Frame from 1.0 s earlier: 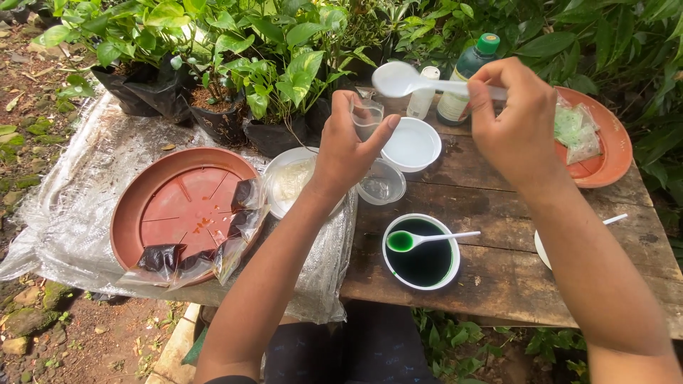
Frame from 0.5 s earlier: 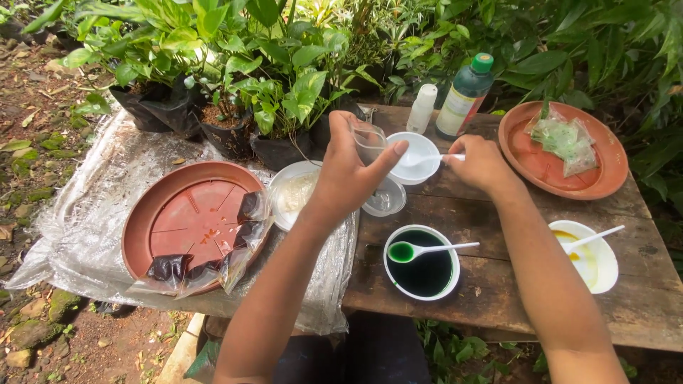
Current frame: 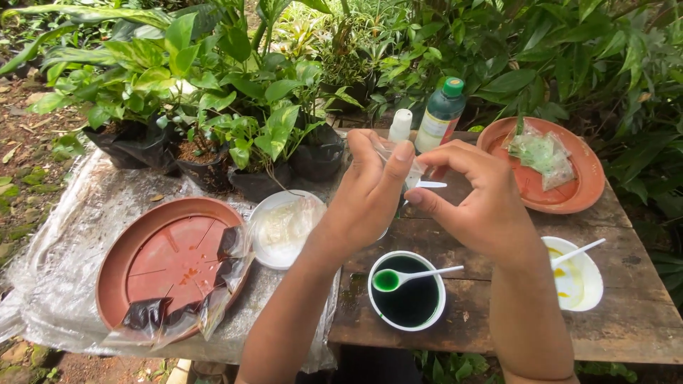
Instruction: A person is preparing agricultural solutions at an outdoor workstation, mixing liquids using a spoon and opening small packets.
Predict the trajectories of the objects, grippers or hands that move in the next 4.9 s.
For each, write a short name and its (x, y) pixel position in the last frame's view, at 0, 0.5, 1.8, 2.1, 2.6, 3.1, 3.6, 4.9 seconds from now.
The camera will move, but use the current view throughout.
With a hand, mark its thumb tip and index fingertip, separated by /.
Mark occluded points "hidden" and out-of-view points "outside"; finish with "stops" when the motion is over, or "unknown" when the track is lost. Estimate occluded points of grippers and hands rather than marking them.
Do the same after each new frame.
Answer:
small clear plastic packet with dark liquid: (397, 171) (433, 160) (420, 184) (427, 191) (421, 190) (423, 190) (420, 188) (408, 198)
left hand: (407, 142)/(385, 151) (412, 128)/(416, 141) (399, 168)/(393, 176) (413, 173)/(413, 176) (407, 174)/(397, 185) (417, 181)/(410, 188) (402, 177)/(398, 184) (397, 195)/(393, 199)
right hand: (405, 191)/(413, 170) (454, 139)/(448, 152) (451, 175)/(450, 182) (452, 178)/(449, 182) (442, 180)/(442, 186) (435, 182)/(434, 189) (446, 179)/(443, 183) (415, 189)/(416, 198)

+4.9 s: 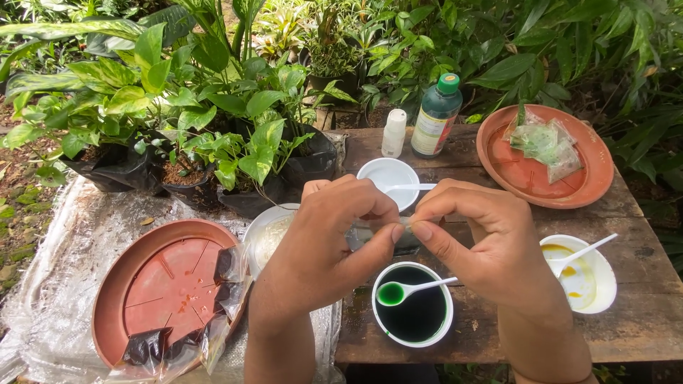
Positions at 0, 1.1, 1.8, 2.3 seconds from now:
small clear plastic packet with dark liquid: (406, 235) (402, 250) (410, 252) (381, 277)
left hand: (393, 233)/(389, 237) (370, 244)/(382, 246) (386, 258)/(378, 262) (375, 260)/(364, 272)
right hand: (413, 225)/(414, 231) (435, 237)/(437, 235) (446, 225)/(442, 222) (452, 233)/(441, 215)

